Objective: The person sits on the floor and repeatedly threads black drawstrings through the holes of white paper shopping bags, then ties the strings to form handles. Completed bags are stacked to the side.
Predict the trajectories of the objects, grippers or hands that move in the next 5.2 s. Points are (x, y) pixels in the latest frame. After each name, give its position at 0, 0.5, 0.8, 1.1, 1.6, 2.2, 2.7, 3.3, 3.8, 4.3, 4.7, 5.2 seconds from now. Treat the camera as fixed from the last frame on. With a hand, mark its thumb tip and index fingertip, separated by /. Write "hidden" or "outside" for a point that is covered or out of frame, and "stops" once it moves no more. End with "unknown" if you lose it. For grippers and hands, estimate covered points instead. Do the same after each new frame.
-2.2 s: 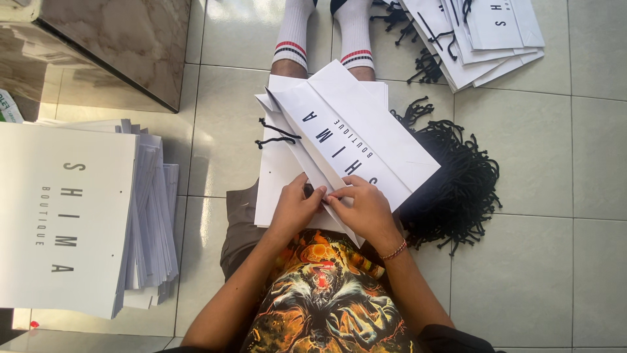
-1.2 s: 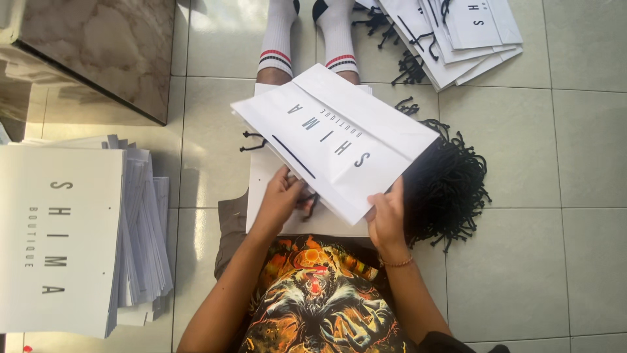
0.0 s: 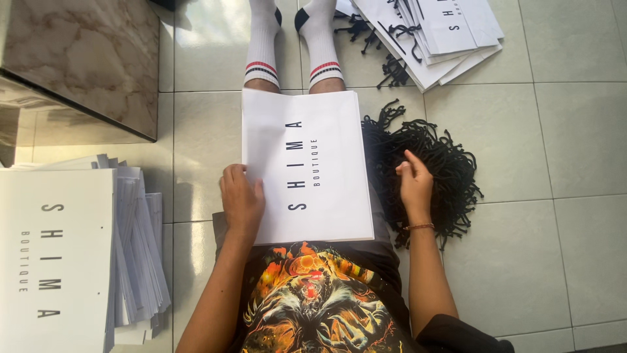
white SHIMA paper bag: (307, 167) (320, 160) (347, 182) (354, 183) stops
black drawstring: hidden (390, 172) (362, 162) (350, 173) (342, 173) (348, 170) (345, 167) (349, 163) (346, 166) (346, 164) (342, 165) (327, 169)
left hand: (258, 182)/(246, 170) (275, 172)/(267, 163) (313, 212)/(305, 200) (295, 188)/(276, 176) (298, 189)/(296, 184) (306, 194)/(299, 179) (296, 193)/(288, 182) (288, 191)/(278, 180) (280, 182)/(278, 176) (293, 186)/(293, 184) (289, 190)/(286, 194) (293, 189)/(295, 186)
right hand: (405, 166)/(405, 152) (391, 158)/(391, 139) (363, 178)/(343, 164) (330, 186)/(333, 185) (344, 177)/(338, 174) (306, 202)/(306, 192) (303, 190)/(302, 190) (295, 178)/(297, 180) (289, 195)/(292, 186) (296, 187)/(296, 184) (300, 187)/(295, 183) (300, 184)/(297, 180)

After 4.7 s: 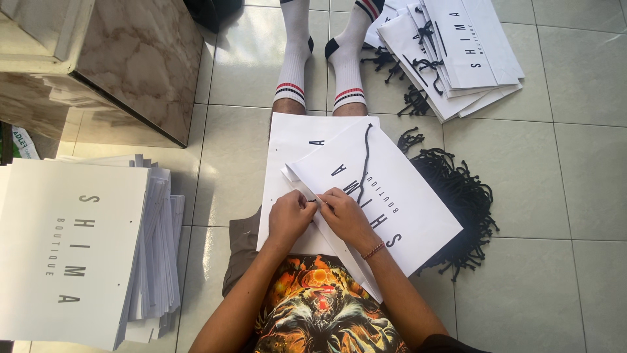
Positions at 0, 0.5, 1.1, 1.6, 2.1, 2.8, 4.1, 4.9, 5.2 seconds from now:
white SHIMA paper bag: (373, 204) (375, 203) (369, 209) (369, 209) (369, 209) (369, 209) (362, 188) (370, 185) (370, 185)
black drawstring: (362, 184) (349, 186) (326, 205) (329, 199) (327, 197) (330, 200) (409, 180) (346, 187) (349, 189)
left hand: (310, 204)/(306, 207) (315, 202)/(317, 200) (315, 205)/(323, 200) (331, 202)/(327, 203) (321, 202)/(325, 199) (333, 208)/(331, 201) (311, 185)/(300, 172) (344, 207)/(342, 200) (339, 211)/(337, 204)
right hand: (321, 202)/(316, 197) (321, 199)/(318, 195) (331, 203)/(326, 197) (325, 207)/(321, 197) (331, 200)/(325, 198) (339, 196)/(335, 198) (514, 196)/(519, 190) (340, 208)/(341, 203) (337, 212)/(337, 203)

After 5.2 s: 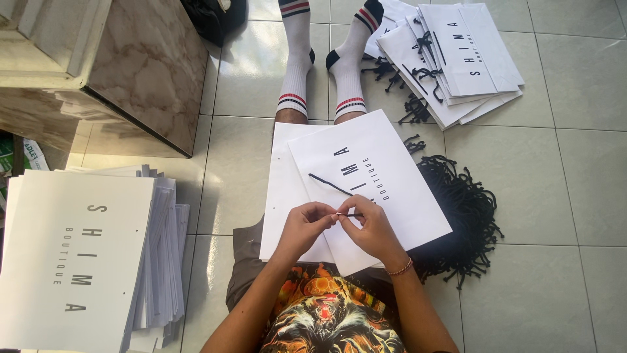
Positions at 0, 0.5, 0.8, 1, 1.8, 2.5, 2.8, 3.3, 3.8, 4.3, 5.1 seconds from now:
black drawstring: (349, 195) (353, 196) (353, 194) (355, 193) (355, 193) (348, 195) (337, 193) (319, 204) stops
left hand: (339, 217)/(338, 211) (326, 224)/(323, 210) (332, 224)/(308, 209) (333, 223)/(317, 211) (330, 223)/(324, 210) (326, 221)/(324, 223) (328, 222)/(324, 215) (296, 203)/(301, 207) (326, 209)/(322, 201) (338, 218)/(337, 217) (342, 225)/(341, 216)
right hand: (337, 218)/(337, 209) (332, 221)/(328, 222) (337, 219)/(337, 220) (336, 217)/(336, 220) (333, 218)/(335, 217) (331, 227)/(326, 217) (328, 226)/(320, 216) (327, 232)/(323, 215) (339, 222)/(328, 218) (333, 219)/(338, 219) (346, 212)/(342, 213)

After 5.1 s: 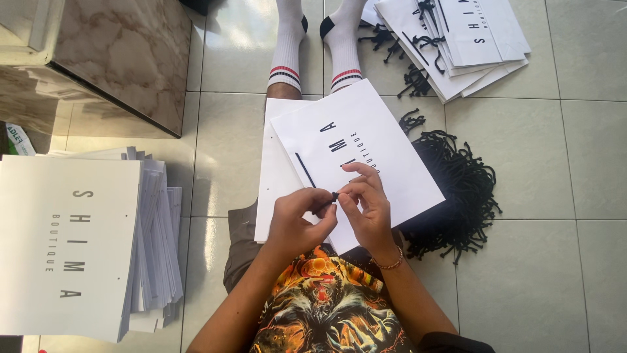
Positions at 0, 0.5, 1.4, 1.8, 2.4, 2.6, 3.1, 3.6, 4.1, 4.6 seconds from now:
white SHIMA paper bag: (357, 167) (357, 168) (337, 177) (344, 175) (360, 189) (360, 189) (360, 189) (360, 189) (360, 189) (357, 181)
black drawstring: (317, 190) (306, 174) (257, 146) (263, 154) (275, 172) stops
black drawstring: hidden hidden hidden (439, 170) (390, 184) (378, 177) (373, 182) (371, 183) (368, 183) (362, 174)
left hand: (338, 209)/(337, 200) (316, 196)/(293, 167) (288, 178)/(282, 178) (297, 182)/(293, 182) (317, 209)/(303, 211) (315, 192)/(306, 190) (334, 198)/(327, 191) (321, 200)/(318, 192) (311, 194)/(301, 188) (298, 187)/(290, 175)
right hand: (342, 195)/(338, 196) (375, 157)/(391, 144) (409, 177)/(419, 162) (434, 170)/(438, 167) (365, 178)/(364, 170) (339, 193)/(334, 186) (321, 200)/(316, 191) (321, 201)/(319, 196) (313, 189)/(313, 190) (302, 169)/(303, 171)

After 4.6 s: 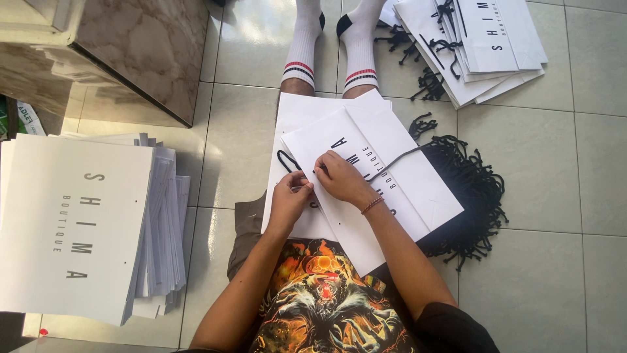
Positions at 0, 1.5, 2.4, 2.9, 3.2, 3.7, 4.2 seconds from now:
white SHIMA paper bag: (371, 182) (376, 186) (377, 189) (378, 190) stops
left hand: (311, 185)/(304, 172) (314, 179)/(314, 178) (321, 179)/(316, 182) (321, 183)/(316, 184) stops
right hand: (316, 168)/(317, 170) (320, 180)/(318, 178) (323, 182)/(318, 179) (323, 184)/(319, 180) (324, 185)/(320, 182) stops

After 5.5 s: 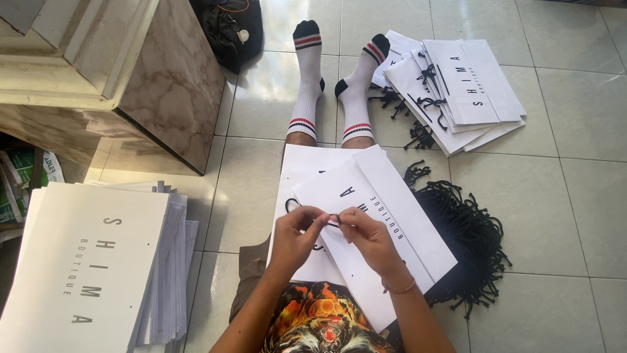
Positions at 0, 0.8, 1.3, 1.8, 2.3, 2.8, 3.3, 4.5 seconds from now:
white SHIMA paper bag: (374, 235) (374, 235) (374, 235) (374, 235) (365, 218) (368, 209) stops
black drawstring: (332, 221) (330, 219) (334, 223) (328, 225) (398, 205) (346, 216) (349, 205) (345, 216)
left hand: (329, 216)/(326, 216) (327, 225)/(331, 223) (335, 230)/(336, 225) (330, 239)/(324, 219) (327, 221)/(307, 196) (325, 224)/(317, 211) (337, 237)/(337, 230) (327, 241)/(324, 231)
right hand: (344, 227)/(334, 225) (336, 227)/(330, 218) (341, 221)/(336, 222) (333, 233)/(331, 226) (481, 217)/(480, 208) (355, 233)/(335, 226) (341, 236)/(340, 233) (333, 242)/(330, 240)

